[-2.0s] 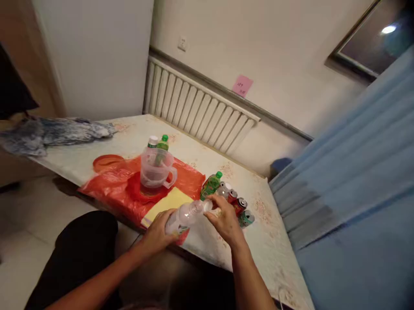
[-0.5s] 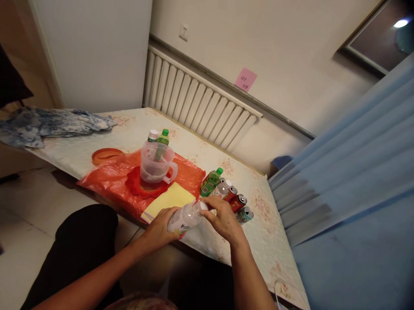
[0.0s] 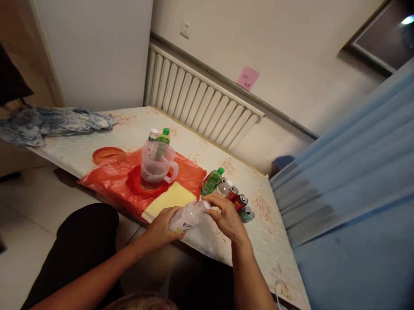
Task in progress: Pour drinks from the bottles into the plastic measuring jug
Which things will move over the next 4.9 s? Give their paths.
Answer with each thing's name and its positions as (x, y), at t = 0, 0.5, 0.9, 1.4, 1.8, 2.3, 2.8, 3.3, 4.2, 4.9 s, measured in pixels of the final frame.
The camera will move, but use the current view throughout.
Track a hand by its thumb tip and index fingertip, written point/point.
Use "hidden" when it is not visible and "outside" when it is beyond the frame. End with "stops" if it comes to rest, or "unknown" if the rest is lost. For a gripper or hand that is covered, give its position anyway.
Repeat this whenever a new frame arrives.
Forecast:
clear plastic bottle with pale label: (186, 217) (186, 218) (186, 219) (186, 219) (187, 219) (192, 212) (211, 214) (235, 211) (229, 202) (230, 202)
white bottle cap: (206, 206) (205, 206) (205, 208) (204, 207) (206, 206) (207, 197) (226, 202) (249, 203) (239, 195) (240, 194)
left hand: (176, 232)/(182, 209) (176, 233)/(183, 209) (176, 233)/(182, 210) (178, 234)/(183, 210) (178, 234)/(184, 210) (187, 228)/(190, 205) (196, 224)/(199, 203) (182, 203)/(184, 195) stops
right hand: (204, 209)/(200, 199) (204, 209)/(199, 200) (202, 210)/(200, 201) (200, 205)/(205, 206) (203, 210)/(203, 199) (195, 222)/(203, 201) (205, 223)/(209, 214) (230, 215)/(235, 211) (224, 208)/(229, 204) (223, 210)/(227, 208)

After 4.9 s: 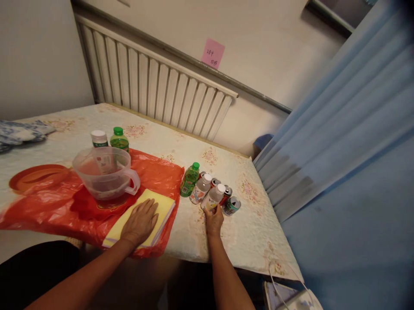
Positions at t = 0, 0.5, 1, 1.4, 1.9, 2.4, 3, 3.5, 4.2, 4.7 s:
right hand: (207, 208)/(212, 205) (207, 207)/(212, 204) (208, 206)/(213, 205) (208, 207)/(213, 205) (208, 208)/(213, 204) (208, 207)/(215, 204) (193, 212)/(191, 212) (171, 204)/(172, 206) (173, 204)/(173, 204) (179, 200)/(174, 204)

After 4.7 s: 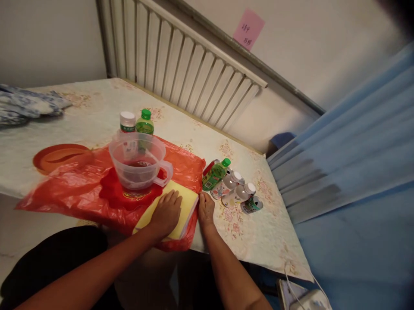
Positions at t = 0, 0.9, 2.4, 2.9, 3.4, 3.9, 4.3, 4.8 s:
right hand: (203, 194)/(197, 196) (191, 187)/(188, 187) unknown

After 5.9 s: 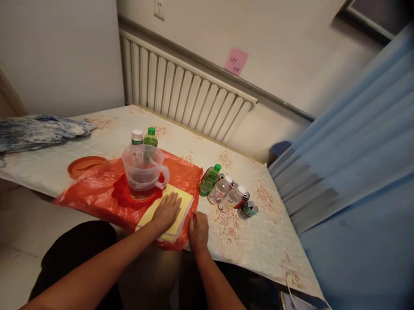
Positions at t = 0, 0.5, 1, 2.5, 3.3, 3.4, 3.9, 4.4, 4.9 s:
green plastic bottle: (150, 145) (150, 145) (150, 145) (150, 145) (163, 147) (170, 150) (184, 182) (179, 197) (185, 203)
green bottle cap: (151, 131) (151, 131) (151, 131) (151, 131) (173, 137) (182, 139) (202, 167) (182, 178) (200, 177)
left hand: (179, 208)/(181, 199) (180, 209)/(181, 200) (180, 210)/(181, 200) (178, 215)/(181, 205) (178, 212)/(182, 204) (177, 211)/(183, 201) (179, 209)/(172, 186) (175, 211)/(177, 193) (173, 216)/(177, 198)
right hand: (194, 218)/(192, 214) (194, 218)/(191, 217) (194, 219)/(191, 217) (168, 145)/(167, 139) (171, 140)/(169, 137) (180, 142)/(178, 138) (200, 169)/(197, 167) (182, 183)/(177, 179) (200, 180)/(199, 177)

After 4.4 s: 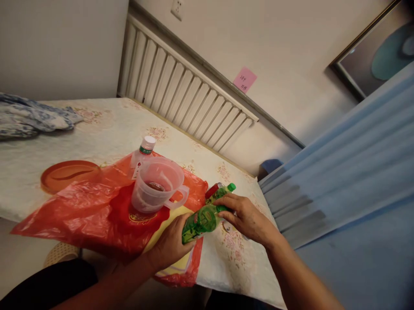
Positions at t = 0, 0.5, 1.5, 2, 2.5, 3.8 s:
green plastic bottle: (200, 223) (200, 227) (189, 225) (192, 228) hidden (167, 195)
green bottle cap: (221, 208) (238, 206) hidden hidden hidden (174, 230)
translucent plastic measuring jug: (156, 186) (156, 186) (156, 186) (156, 186) (156, 186) (213, 182)
left hand: (190, 238)/(192, 215) (189, 244)/(191, 220) (179, 244)/(183, 218) (176, 252)/(185, 220) unknown
right hand: (217, 213)/(209, 206) (235, 208)/(230, 203) (193, 218)/(191, 217) (192, 213)/(191, 209) (186, 195)/(179, 201) (245, 166)/(251, 183)

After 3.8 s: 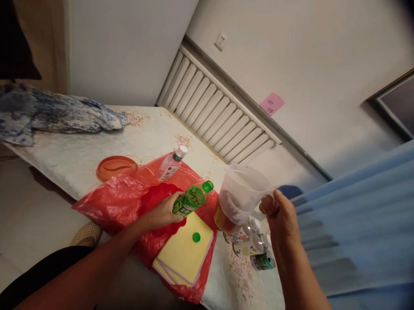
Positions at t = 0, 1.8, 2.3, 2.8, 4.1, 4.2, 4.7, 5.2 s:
right hand: (274, 190)/(277, 207) (262, 177)/(271, 190) (261, 175)/(266, 188) stops

